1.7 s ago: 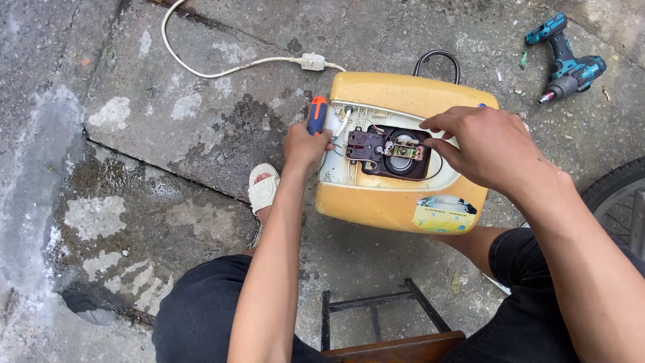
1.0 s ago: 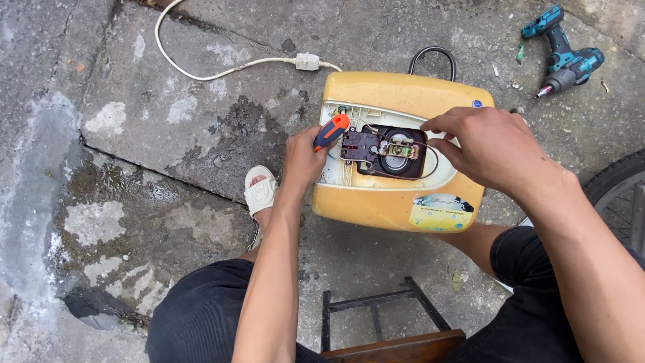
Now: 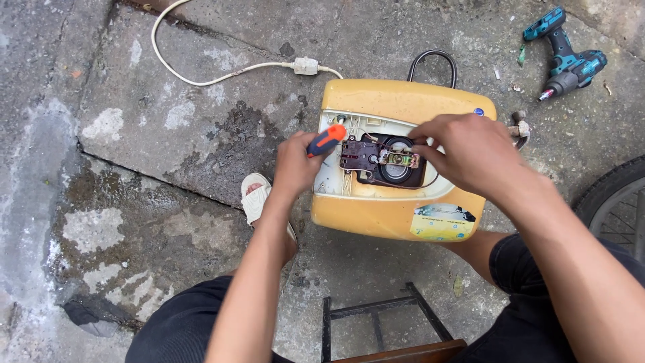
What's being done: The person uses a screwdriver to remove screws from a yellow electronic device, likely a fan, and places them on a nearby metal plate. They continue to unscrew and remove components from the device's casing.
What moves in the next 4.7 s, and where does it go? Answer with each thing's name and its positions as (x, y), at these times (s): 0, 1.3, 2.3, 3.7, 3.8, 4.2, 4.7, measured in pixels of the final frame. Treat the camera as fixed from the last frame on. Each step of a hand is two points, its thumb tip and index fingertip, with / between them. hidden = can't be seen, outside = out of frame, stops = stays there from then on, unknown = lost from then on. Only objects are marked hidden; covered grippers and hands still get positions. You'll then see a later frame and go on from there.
orange and blue screwdriver: (326, 141) (328, 145) (325, 144) (322, 135) (318, 133) (297, 123) (289, 143)
left hand: (328, 156)/(328, 149) (339, 155)/(334, 155) (330, 153)/(326, 155) (332, 147)/(322, 138) (326, 147)/(315, 138) (307, 141)/(297, 140) (301, 140)/(297, 137)
right hand: (419, 150)/(417, 143) (349, 152)/(345, 157) (395, 150)/(387, 138) outside outside (540, 334)/(541, 330) (507, 286)/(507, 283)

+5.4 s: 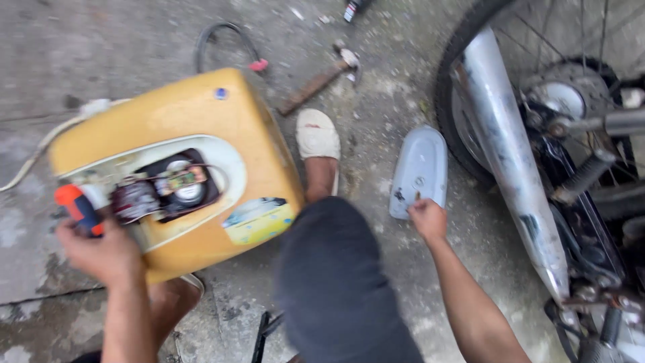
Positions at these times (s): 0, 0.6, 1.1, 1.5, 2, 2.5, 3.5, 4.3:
orange and blue screwdriver: (80, 211) (112, 193) (110, 196) stops
left hand: (105, 211)/(85, 220) (130, 202)/(108, 204) (125, 216)/(107, 208) (122, 217)/(104, 211) stops
right hand: (410, 207)/(414, 206) (115, 186)/(79, 196) (115, 195)/(114, 197) (122, 200)/(119, 206) (121, 198)/(117, 202) (95, 209)/(95, 213) (105, 200)/(108, 207) (119, 197)/(112, 204)

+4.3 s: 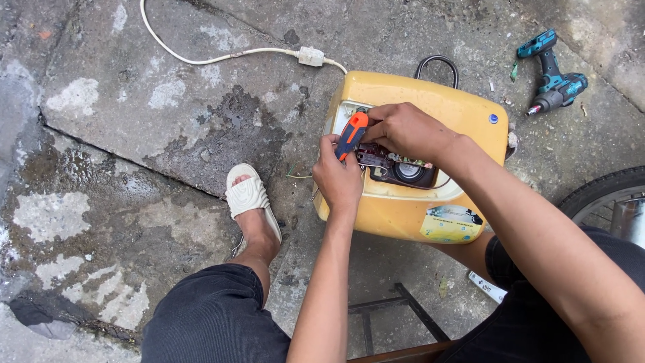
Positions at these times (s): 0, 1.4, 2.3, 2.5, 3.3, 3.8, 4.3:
orange and blue screwdriver: (351, 136) (349, 135) (350, 135) (349, 135) (456, 118) (428, 123) (413, 126)
left hand: (346, 154)/(340, 142) (346, 154)/(340, 141) (346, 151)/(339, 142) (346, 151)/(340, 141) (354, 143)/(355, 140) stops
right hand: (373, 142)/(363, 144) (373, 145)/(361, 147) (388, 151)/(365, 145) (381, 135)/(372, 126) (466, 118)/(474, 97) (436, 124)/(438, 108) (426, 132)/(419, 115)

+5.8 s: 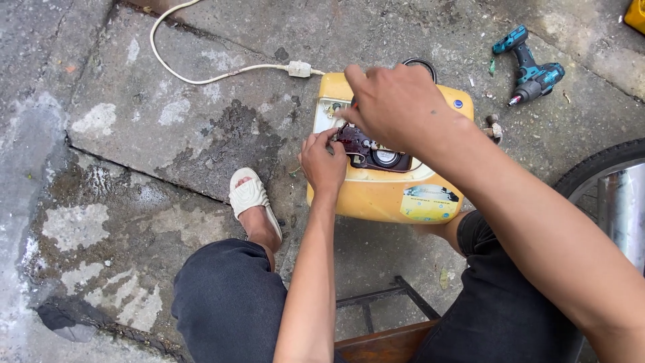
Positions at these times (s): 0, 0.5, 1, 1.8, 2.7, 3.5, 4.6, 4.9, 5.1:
orange and blue screwdriver: (354, 104) (346, 106) hidden hidden hidden hidden (502, 277) (488, 270) (488, 268)
left hand: (332, 144)/(337, 129) (332, 145)/(337, 129) (333, 145)/(337, 133) (330, 144)/(337, 129) (330, 142)/(335, 133) (330, 140)/(334, 128) (323, 141)/(322, 133) stops
right hand: (336, 111)/(365, 87) (327, 119)/(366, 95) (342, 122)/(366, 98) (334, 111)/(375, 98) (344, 116)/(369, 101) (341, 115)/(353, 91) (494, 278)/(499, 280) (483, 275)/(487, 270) (485, 275)/(490, 270)

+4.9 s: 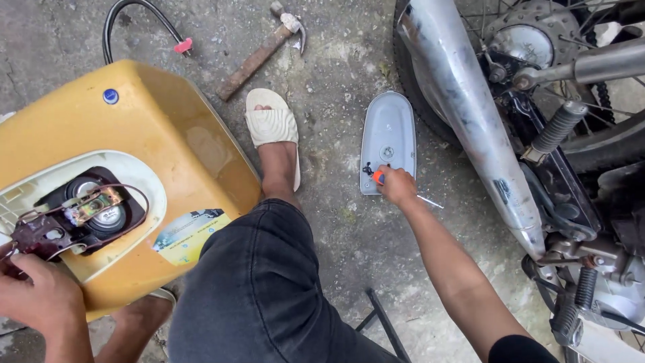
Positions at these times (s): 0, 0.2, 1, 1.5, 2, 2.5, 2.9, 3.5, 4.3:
orange and blue screwdriver: (381, 177) (379, 177) (380, 176) (457, 109) outside outside outside outside outside
left hand: (14, 257)/(17, 247) (14, 259)/(17, 247) (10, 255)/(6, 246) (36, 251)/(27, 248) (27, 257)/(31, 257) (28, 267)/(27, 265) (15, 274)/(22, 266) (19, 261)/(28, 257) (33, 261)/(9, 259)
right hand: (379, 187)/(382, 177) (379, 187)/(382, 177) (375, 184)/(381, 173) (335, 151)/(321, 131) (10, 214)/outside outside outside outside outside

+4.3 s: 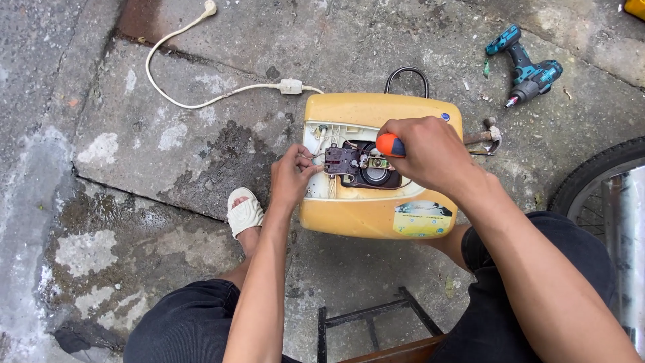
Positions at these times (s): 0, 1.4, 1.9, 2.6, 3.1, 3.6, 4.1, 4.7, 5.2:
orange and blue screwdriver: (391, 145) (335, 163) (327, 164) (324, 182) (324, 181) (339, 151) (332, 153) (328, 155) (343, 151)
right hand: (396, 156)/(386, 143) (345, 169)/(335, 163) (331, 173)/(330, 166) (333, 174)/(332, 175) (329, 178)/(331, 172) (330, 161)/(324, 149) (332, 169)/(330, 160) (329, 168)/(331, 161) (345, 159)/(336, 155)

